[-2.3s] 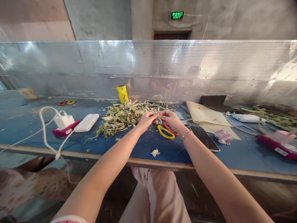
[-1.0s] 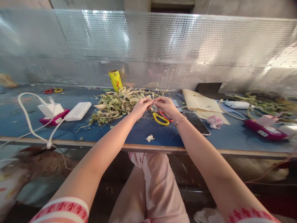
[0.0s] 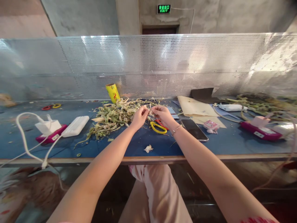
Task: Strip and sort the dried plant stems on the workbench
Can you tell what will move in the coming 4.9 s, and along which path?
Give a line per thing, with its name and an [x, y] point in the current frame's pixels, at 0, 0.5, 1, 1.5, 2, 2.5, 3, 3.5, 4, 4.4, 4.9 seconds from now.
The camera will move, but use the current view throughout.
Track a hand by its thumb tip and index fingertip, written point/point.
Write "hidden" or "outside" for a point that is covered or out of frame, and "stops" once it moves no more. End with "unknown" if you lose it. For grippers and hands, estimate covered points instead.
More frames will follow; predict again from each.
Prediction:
right hand: [151, 110]/[152, 110] [155, 110]/[153, 109] [153, 109]/[150, 110] [154, 106]/[150, 107] [151, 109]/[149, 108] [152, 108]/[151, 109] [149, 112]/[147, 107] [149, 111]/[149, 106] [150, 112]/[146, 109] [150, 109]/[148, 112] [150, 112]/[150, 111]

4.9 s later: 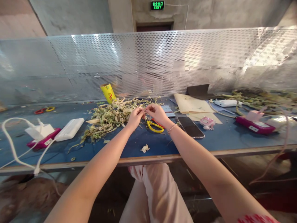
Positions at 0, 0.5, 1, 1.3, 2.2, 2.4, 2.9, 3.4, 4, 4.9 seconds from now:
right hand: [146, 112]/[146, 110] [147, 110]/[146, 110] [147, 111]/[146, 110] [147, 112]/[146, 111] [146, 111]/[144, 110] [146, 111]/[144, 110] [146, 112]/[144, 110] [147, 109]/[146, 107] [145, 109]/[148, 105] [148, 106]/[150, 111]

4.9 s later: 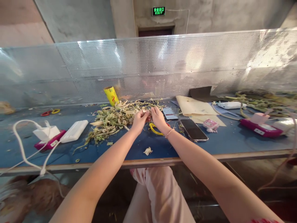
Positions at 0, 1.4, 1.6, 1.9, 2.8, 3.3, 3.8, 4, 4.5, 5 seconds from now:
right hand: [151, 108]/[153, 113] [152, 108]/[152, 111] [152, 108]/[152, 110] [152, 107]/[153, 110] [154, 107]/[154, 110] [155, 105]/[156, 109] [153, 106]/[154, 109] [153, 106]/[154, 109] [153, 108]/[154, 112] [151, 109]/[152, 113]

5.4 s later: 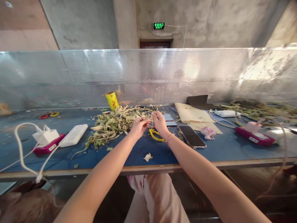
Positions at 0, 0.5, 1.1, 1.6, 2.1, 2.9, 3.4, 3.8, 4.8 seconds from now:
left hand: [150, 119]/[146, 121] [154, 121]/[150, 122] [152, 119]/[146, 121] [152, 120]/[148, 122] [150, 118]/[146, 121] [153, 123]/[151, 124] [151, 126]/[151, 123] [152, 123]/[151, 124] [152, 118]/[149, 122]
right hand: [152, 114]/[152, 117] [158, 112]/[158, 116] [154, 114]/[154, 118] [152, 116]/[153, 120] [152, 115]/[152, 118] [154, 114]/[154, 117] [155, 114]/[155, 117] [153, 115]/[153, 118] [153, 115]/[153, 118]

